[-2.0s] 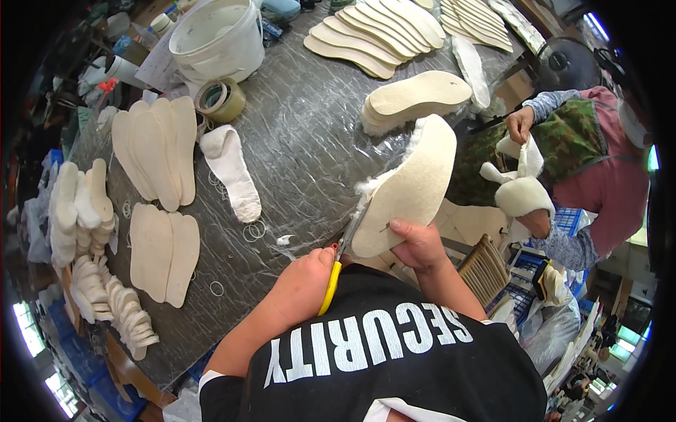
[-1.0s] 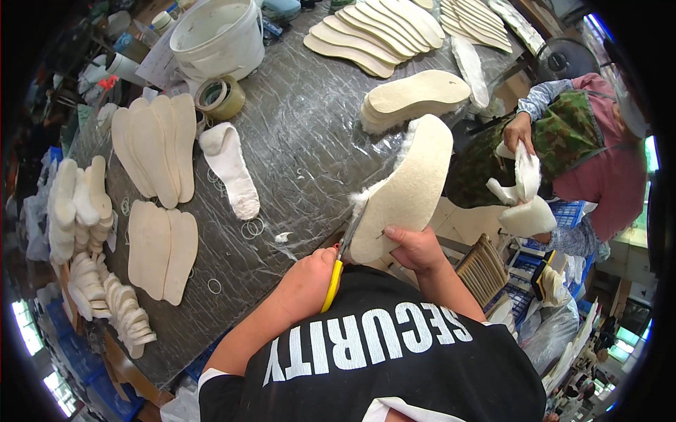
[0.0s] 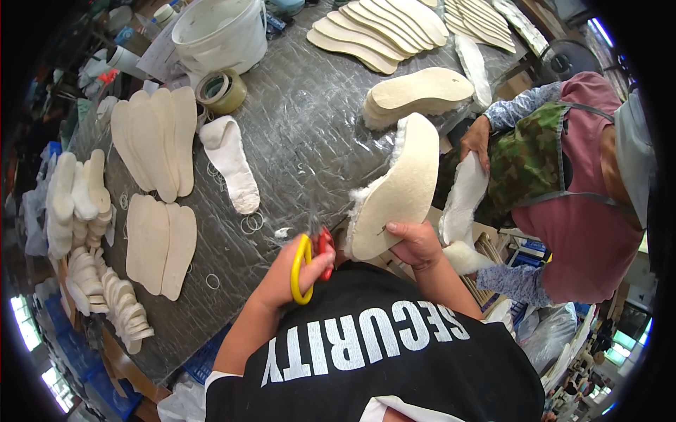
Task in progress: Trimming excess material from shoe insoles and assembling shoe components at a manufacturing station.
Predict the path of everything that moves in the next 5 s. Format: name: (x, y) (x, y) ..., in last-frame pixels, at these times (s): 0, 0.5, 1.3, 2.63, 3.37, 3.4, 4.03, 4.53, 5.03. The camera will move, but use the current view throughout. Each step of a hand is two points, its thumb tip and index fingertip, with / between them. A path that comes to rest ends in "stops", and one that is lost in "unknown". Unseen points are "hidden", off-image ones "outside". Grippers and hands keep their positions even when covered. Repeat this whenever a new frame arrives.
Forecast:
scissors with red and yellow handles: (313, 241) (315, 212) (319, 206) (321, 212) (300, 234) (306, 239) (320, 261) (337, 259) (332, 259)
cream fleece-lined insole: (399, 190) (377, 201) (376, 202) (383, 197) (393, 193) (395, 191) (403, 186) (408, 180) (403, 183)
left hand: (332, 258)/(331, 238) (336, 222)/(327, 211) (343, 228)/(334, 213) (338, 223)/(319, 206) (310, 235)/(307, 213) (312, 235)/(310, 213) (327, 257)/(333, 228) (248, 275)/(261, 270) (293, 266)/(295, 259)
right hand: (386, 230)/(378, 176) (379, 233)/(361, 182) (376, 240)/(354, 206) (369, 237)/(363, 208) (384, 222)/(380, 191) (385, 219)/(383, 189) (388, 219)/(384, 190) (312, 273)/(317, 257) (365, 251)/(361, 229)

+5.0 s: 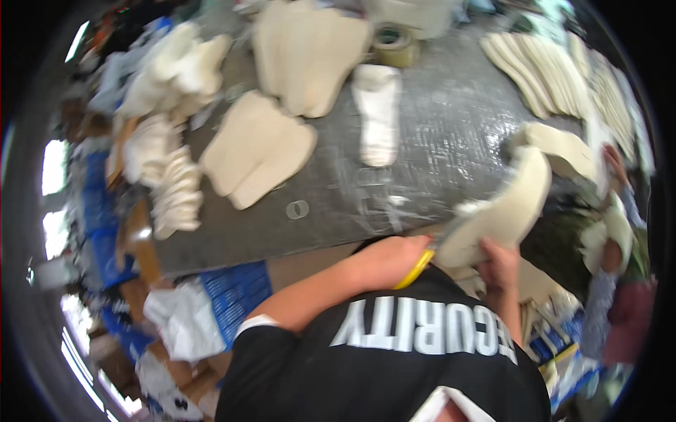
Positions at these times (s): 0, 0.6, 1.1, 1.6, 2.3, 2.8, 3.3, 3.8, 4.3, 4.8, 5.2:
scissors with red and yellow handles: (431, 249) (427, 254) (431, 253) (428, 253) (431, 251) (432, 249) (437, 210) (439, 186) (460, 219) (456, 214) (419, 126)
cream fleece-lined insole: (501, 214) (499, 216) (497, 219) (493, 216) (498, 213) (496, 215) (486, 219) (453, 210) (462, 239) (438, 244) (429, 222)
left hand: (395, 238)/(395, 232) (416, 271)/(420, 245) (419, 270)/(424, 245) (420, 268)/(420, 252) (417, 270)/(418, 255) (420, 267)/(417, 254) (448, 237)/(448, 215) (451, 215)/(443, 198) (449, 236)/(460, 206) (446, 232)/(446, 213) (416, 138)/(405, 135)
right hand: (439, 256)/(446, 234) (479, 244)/(482, 215) (479, 245)/(481, 216) (475, 245)/(474, 216) (476, 247)/(475, 216) (479, 245)/(476, 215) (477, 246)/(471, 213) (471, 231)/(493, 212) (485, 266)/(458, 222) (453, 249)/(459, 236) (448, 225)/(448, 223)

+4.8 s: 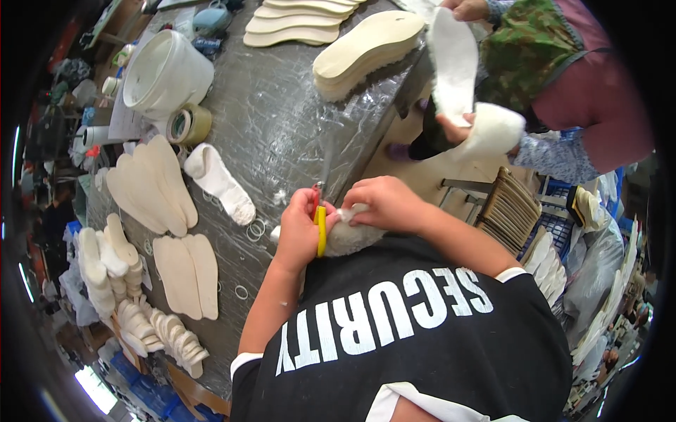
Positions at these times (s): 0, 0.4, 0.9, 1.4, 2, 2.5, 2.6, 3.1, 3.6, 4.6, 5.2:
scissors with red and yellow handles: (320, 203) (261, 152) (253, 147) stops
cream fleece-lined insole: (338, 232) (320, 221) (323, 207) (328, 200) (321, 188) (310, 198) (310, 198) (311, 203) (295, 205) (304, 194) (306, 197)
left hand: (336, 217)/(322, 203) (270, 161)/(262, 167) (314, 202)/(311, 191) (316, 193)/(312, 188) (312, 200)/(309, 193) (313, 204)/(308, 198) (313, 203)/(306, 200) (311, 210)/(304, 208) (302, 216)/(296, 209) (316, 219)/(322, 216) (327, 224)/(334, 218)
right hand: (355, 224)/(349, 210) (338, 207)/(336, 206) (324, 195)/(321, 188) (324, 182)/(326, 176) (334, 193)/(325, 171) (334, 197)/(327, 178) (336, 193)/(326, 177) (342, 196)/(330, 192) (342, 200)/(326, 199) (364, 201)/(352, 192) (376, 216)/(364, 202)

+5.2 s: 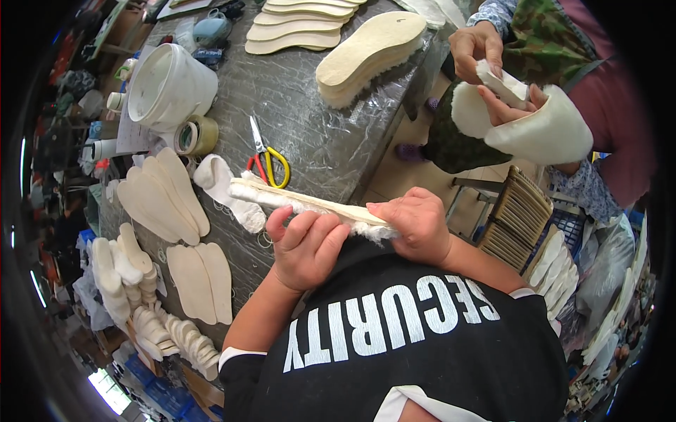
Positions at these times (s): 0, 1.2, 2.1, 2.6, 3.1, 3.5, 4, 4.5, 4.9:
cream fleece-lined insole: (315, 208) (316, 225) (318, 217) (302, 250) (322, 271) (321, 265) (332, 261) (331, 268) (292, 302)
left hand: (337, 234)/(343, 229) (345, 234)/(342, 242) (338, 248)/(348, 238) (329, 258)/(327, 262) (324, 269)/(311, 248) (299, 267)/(300, 264) (318, 258)/(321, 252) (325, 272)/(315, 268) (310, 301)/(303, 292)
right hand: (385, 224)/(373, 211) (373, 233)/(369, 224) (387, 234)/(370, 226) (373, 242)/(357, 239) (345, 254)/(350, 248) (346, 215)/(334, 207) (332, 213)/(322, 209) (332, 249)/(321, 241) (330, 280)/(307, 276)

